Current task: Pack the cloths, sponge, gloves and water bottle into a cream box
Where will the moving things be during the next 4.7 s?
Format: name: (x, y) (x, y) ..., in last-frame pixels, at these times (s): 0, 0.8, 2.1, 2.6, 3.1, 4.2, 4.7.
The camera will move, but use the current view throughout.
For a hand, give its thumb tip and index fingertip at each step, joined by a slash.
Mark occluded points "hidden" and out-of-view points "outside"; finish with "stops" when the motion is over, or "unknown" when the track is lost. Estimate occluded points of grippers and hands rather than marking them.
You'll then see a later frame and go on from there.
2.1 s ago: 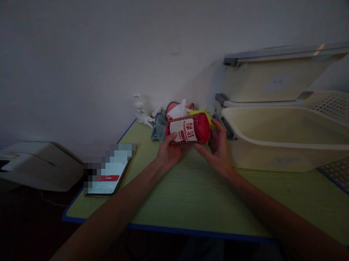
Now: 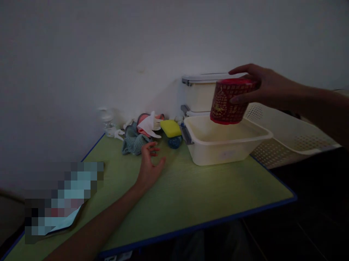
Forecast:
red lidded container: (232, 101) (228, 135) (225, 135) (225, 136) (225, 135) (228, 133) (228, 133)
pink cloth with checkered trim: (145, 123) (145, 123) (145, 123) (145, 123) (145, 123) (145, 123) (155, 123)
gray-green cloth: (134, 141) (134, 141) (134, 141) (134, 141) (134, 141) (126, 136) (126, 133)
left hand: (164, 156)/(155, 145) (163, 158)/(160, 150) (164, 158)/(164, 155) (164, 158)/(165, 156) (159, 156)/(161, 152) (146, 149)/(145, 138) (147, 124)/(149, 122)
right hand: (235, 94)/(232, 75) (234, 139)/(217, 124) (231, 139)/(222, 133) (233, 140)/(222, 134) (224, 132)/(221, 130) (155, 153)/(157, 151) (159, 158)/(157, 156)

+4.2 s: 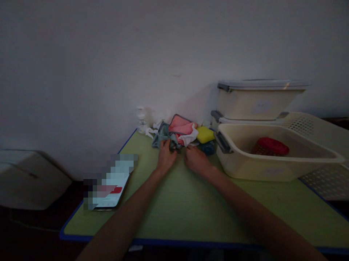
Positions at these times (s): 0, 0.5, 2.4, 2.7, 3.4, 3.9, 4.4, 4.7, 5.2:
pink cloth with checkered trim: (181, 127) (186, 126) (202, 162) (200, 167) (193, 177) (188, 202) (199, 207) (194, 206) (190, 202)
left hand: (174, 150)/(174, 140) (177, 127)/(179, 124) (181, 151)/(177, 148) unknown
right hand: (183, 156)/(184, 153) (187, 162)/(184, 159) unknown

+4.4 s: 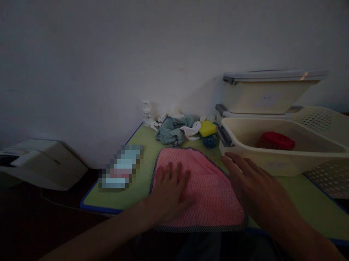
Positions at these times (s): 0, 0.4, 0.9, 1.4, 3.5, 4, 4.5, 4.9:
pink cloth with checkered trim: (196, 192) (192, 192) (189, 189) (189, 190) (192, 190) (191, 192) (191, 194) (190, 187)
left hand: (195, 196)/(188, 169) (188, 176)/(185, 160) (180, 178)/(178, 160) (177, 175)/(171, 157) (139, 216)/(166, 203) unknown
right hand: (236, 173)/(217, 160) (193, 173)/(188, 159) (195, 174)/(197, 157) (197, 171)/(197, 156) (245, 230)/(218, 212) unknown

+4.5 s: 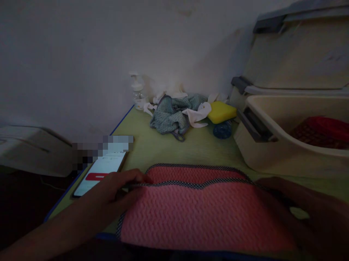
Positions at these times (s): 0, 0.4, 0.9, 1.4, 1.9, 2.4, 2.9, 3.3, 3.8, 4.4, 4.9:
pink cloth with checkered trim: (201, 210) (199, 198) (201, 197) (200, 198) (203, 198) (202, 198) (204, 199) (204, 214) (207, 232) (191, 202) (186, 202)
left hand: (140, 187)/(146, 187) (154, 168)/(154, 174) (149, 170)/(156, 170) (144, 171)/(156, 165) (175, 189)/(191, 174) (185, 207)/(197, 180) (182, 219)/(194, 185) (141, 236)/(168, 219) (119, 186)/(126, 177) (178, 220)/(190, 211) outside/(252, 245)
right hand: (258, 188)/(246, 188) (246, 173)/(236, 175) (259, 181)/(238, 173) (255, 181)/(235, 174) (240, 193)/(212, 171) (211, 202)/(208, 171) (228, 220)/(220, 181) outside/(264, 239) (326, 202)/(309, 189) (281, 227)/(257, 235) (275, 238)/(254, 236)

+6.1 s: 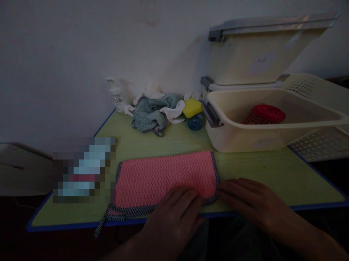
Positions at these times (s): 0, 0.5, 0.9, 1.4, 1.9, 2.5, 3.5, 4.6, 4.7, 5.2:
left hand: (200, 213)/(204, 198) (197, 203)/(200, 204) (197, 203)/(200, 207) (210, 191)/(215, 175) (212, 193)/(216, 176) (199, 185)/(197, 160) (130, 213)/(144, 191) (104, 226)/(128, 217) (101, 228)/(129, 216) (105, 228)/(127, 217)
right hand: (234, 197)/(219, 197) (231, 202)/(212, 197) (223, 200)/(216, 204) (226, 206)/(215, 206) (216, 175)/(202, 164) (215, 174)/(200, 157) (174, 179)/(178, 158) (174, 179)/(177, 159) (175, 179)/(177, 159) (173, 184)/(177, 161)

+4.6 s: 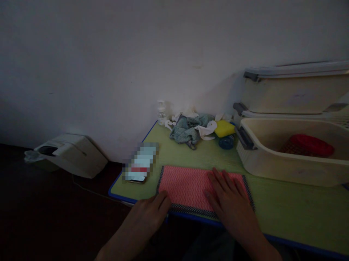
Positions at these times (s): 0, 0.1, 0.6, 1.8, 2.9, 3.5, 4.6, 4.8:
pink cloth with checkered trim: (202, 191) (202, 191) (202, 192) (203, 194) (207, 194) (206, 193) (218, 195) (218, 195)
left hand: (154, 208)/(168, 209) (152, 209)/(168, 209) (153, 211)/(166, 210) (188, 192)/(189, 171) unknown
right hand: (206, 190)/(208, 173) (206, 189)/(208, 173) (204, 194)/(208, 174) (207, 197)/(213, 174) (234, 197)/(240, 178) (241, 199)/(238, 174) (272, 205)/(277, 190) (271, 207)/(283, 204)

